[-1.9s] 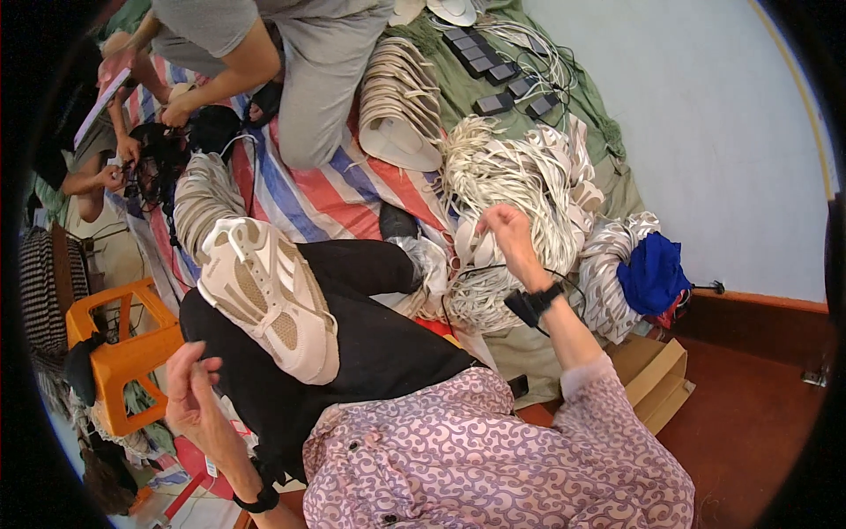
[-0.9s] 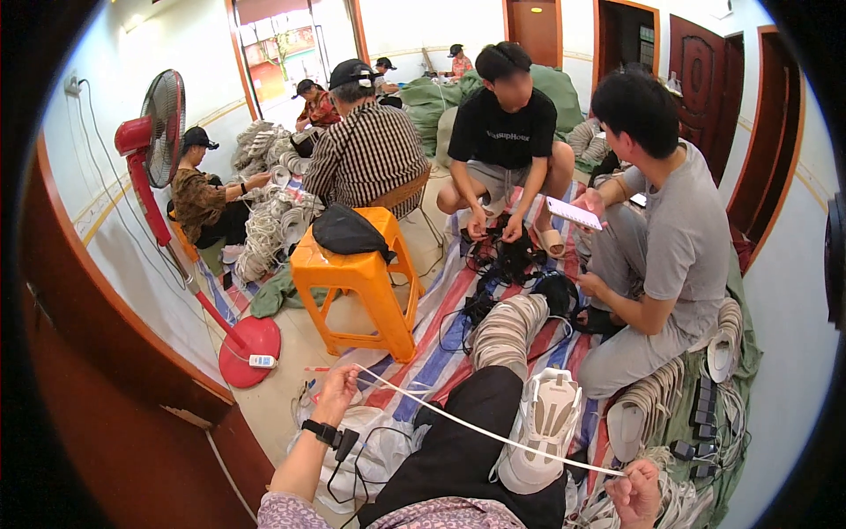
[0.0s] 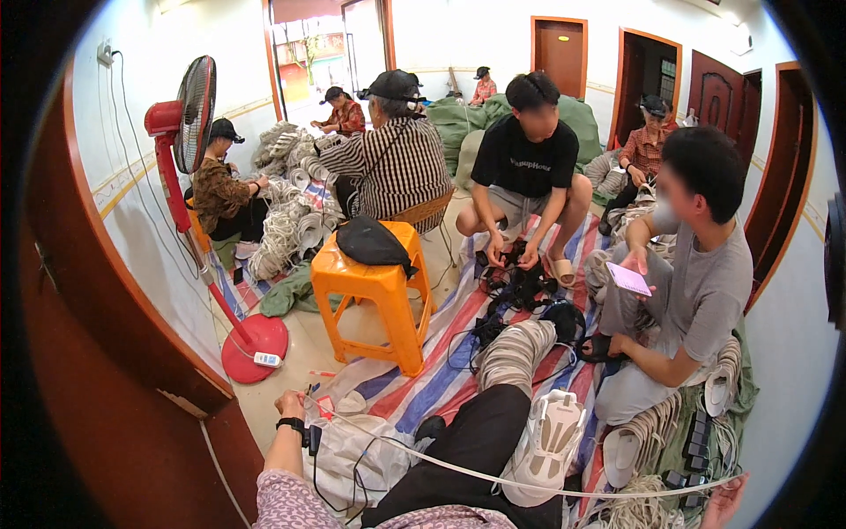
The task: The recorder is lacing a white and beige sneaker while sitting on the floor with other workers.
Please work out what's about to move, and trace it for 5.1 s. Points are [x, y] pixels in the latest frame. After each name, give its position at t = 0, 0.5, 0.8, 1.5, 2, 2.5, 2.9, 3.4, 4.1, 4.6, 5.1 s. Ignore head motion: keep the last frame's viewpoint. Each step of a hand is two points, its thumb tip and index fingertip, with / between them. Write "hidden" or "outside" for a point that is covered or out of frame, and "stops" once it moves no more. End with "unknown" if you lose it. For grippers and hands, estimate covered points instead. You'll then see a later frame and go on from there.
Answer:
flat white shoelace: [509, 483] [525, 502] [531, 495] [547, 464] [535, 495] [529, 499] [524, 498] stops
left hand: [291, 391]/[294, 390] [354, 395]/[353, 403] [503, 462]/[498, 458] [446, 392]/[430, 415] [503, 470]/[508, 475] [502, 463]/[508, 461] [495, 461]/[496, 454] [497, 464]/[499, 466] [500, 457]/[504, 460] [502, 454]/[505, 457] [507, 446]/[510, 447]
right hand: [742, 485]/[740, 481] [738, 498]/[744, 487] [600, 478]/[592, 482] [669, 492]/[667, 494] [593, 480]/[586, 477] [567, 460]/[566, 454] [565, 457]/[566, 455] [564, 454]/[565, 449] [564, 453]/[565, 447] [554, 453]/[552, 443] [544, 448]/[542, 441]

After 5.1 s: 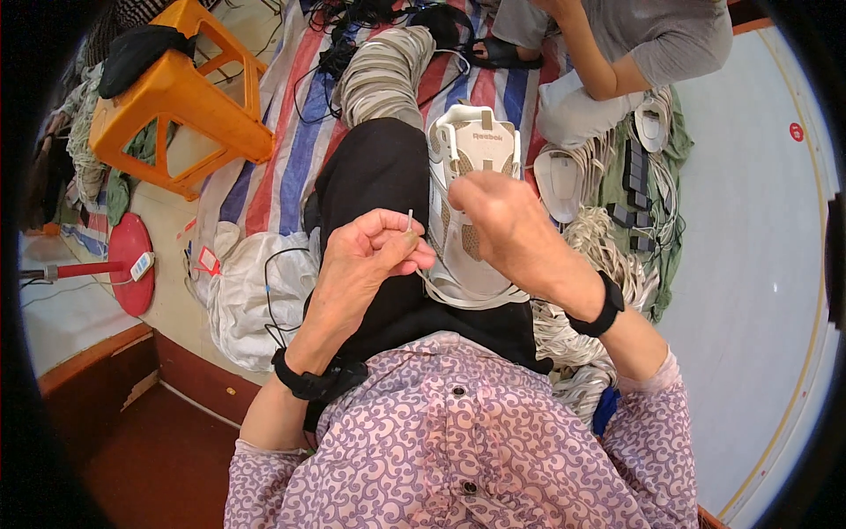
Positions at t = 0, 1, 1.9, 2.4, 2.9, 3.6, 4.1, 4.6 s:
flat white shoelace: [469, 302] [448, 214] [395, 122] [391, 103] [479, 221] [455, 203] [480, 210] [478, 214]
left hand: [413, 231]/[420, 227] [250, 89]/[266, 84] unknown
right hand: [474, 216]/[468, 206] [531, 193]/[528, 193] [464, 206]/[467, 187] [464, 205]/[458, 179] [720, 253]/[721, 236] [670, 381]/[669, 377] [564, 234]/[557, 231] [515, 220]/[507, 227]

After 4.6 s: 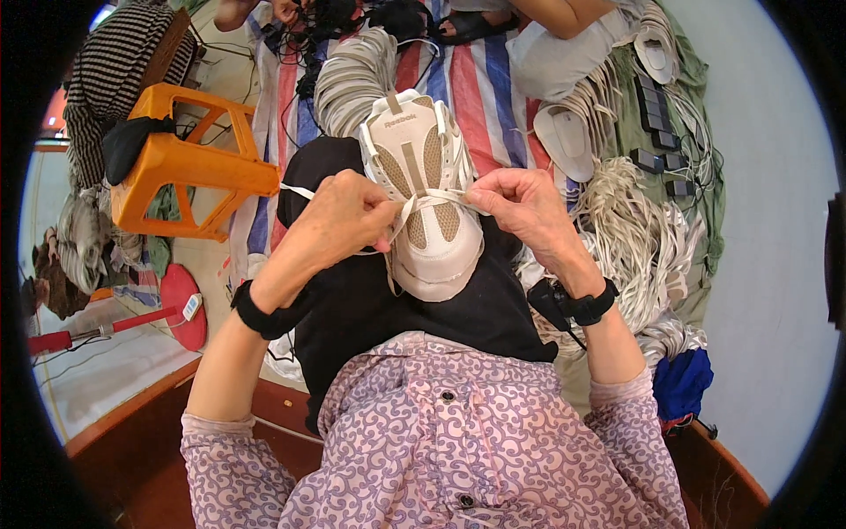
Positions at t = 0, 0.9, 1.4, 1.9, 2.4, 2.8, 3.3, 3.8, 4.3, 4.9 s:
white and beige sneaker upper: [423, 196] [421, 198] [419, 202] [423, 201] [426, 195] [431, 203] [429, 202] [440, 191] [462, 173] [487, 161]
flat white shoelace: [431, 198] [399, 209] [390, 234] [396, 229] [400, 219] [403, 238] [417, 207] [249, 285] [290, 275] [348, 237]
left hand: [392, 205]/[385, 225] [395, 220]/[392, 224] [362, 207]/[375, 178] [389, 239]/[377, 214] [399, 229]/[381, 207] [405, 236]/[394, 220] [417, 208]/[414, 193] [168, 111]/[169, 95] [216, 173]/[240, 160] [299, 184]/[317, 177]
right hand: [473, 195]/[470, 204] [412, 194]/[406, 195] [412, 196]/[405, 193] [401, 213]/[399, 203] [405, 207]/[406, 198] [411, 212]/[415, 207] [435, 182]/[410, 164] [465, 182]/[464, 175] [487, 167]/[497, 171] [511, 154]/[515, 155]

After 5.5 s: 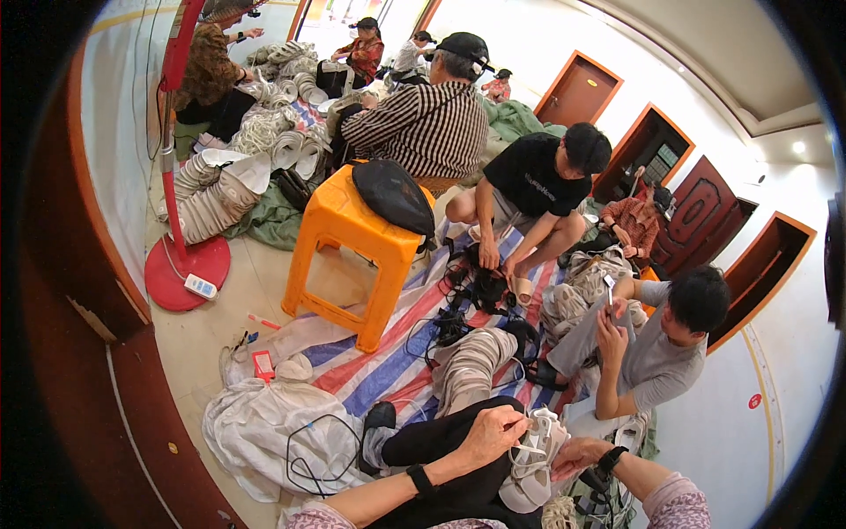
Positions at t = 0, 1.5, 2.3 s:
left hand: [528, 421]/[526, 425] [535, 433]/[530, 436] [540, 455]/[533, 452]
right hand: [553, 467]/[550, 470] [549, 455]/[552, 451] [563, 431]/[567, 430]

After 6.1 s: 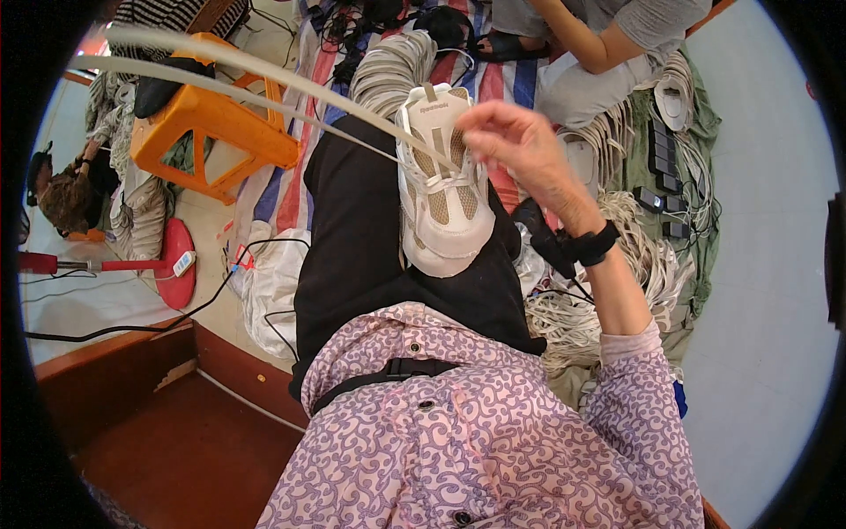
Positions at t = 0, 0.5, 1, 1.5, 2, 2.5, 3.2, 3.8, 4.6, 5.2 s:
flat white shoelace: hidden [353, 34] [454, 175] [445, 177] [441, 176] [448, 180] [447, 183] [444, 185] [437, 188] [443, 203]
right hand: [471, 135]/[463, 128] [428, 117]/[430, 116] [637, 194]/[634, 196] [488, 189]/[484, 173] [479, 203]/[478, 189] [483, 193]/[475, 179] [475, 197]/[473, 183] [474, 184]/[477, 175] [479, 186]/[475, 165] [464, 111]/[467, 121]

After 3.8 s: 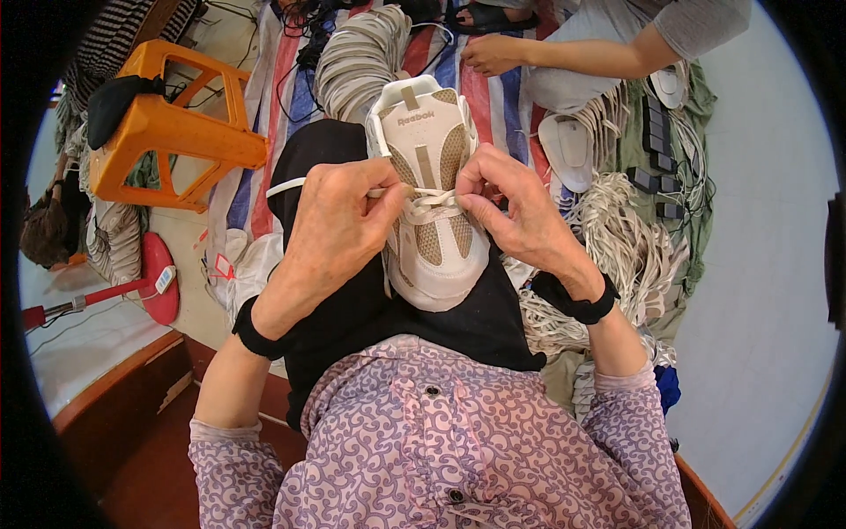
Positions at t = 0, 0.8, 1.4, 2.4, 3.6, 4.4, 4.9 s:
flat white shoelace: [431, 200] [423, 204] [431, 221] [430, 208] [427, 216] [419, 211] [460, 191]
left hand: [402, 187]/[390, 192] [371, 177]/[368, 160] [435, 169]/[434, 111] [392, 203]/[377, 200] [378, 214]/[373, 230] [371, 213]/[368, 228] [404, 190]/[390, 214]
right hand: [467, 203]/[471, 193] [473, 203]/[467, 179] [453, 117]/[456, 125] [466, 212]/[471, 204] [477, 176]/[474, 180] [470, 169]/[466, 171] [499, 154]/[505, 155]

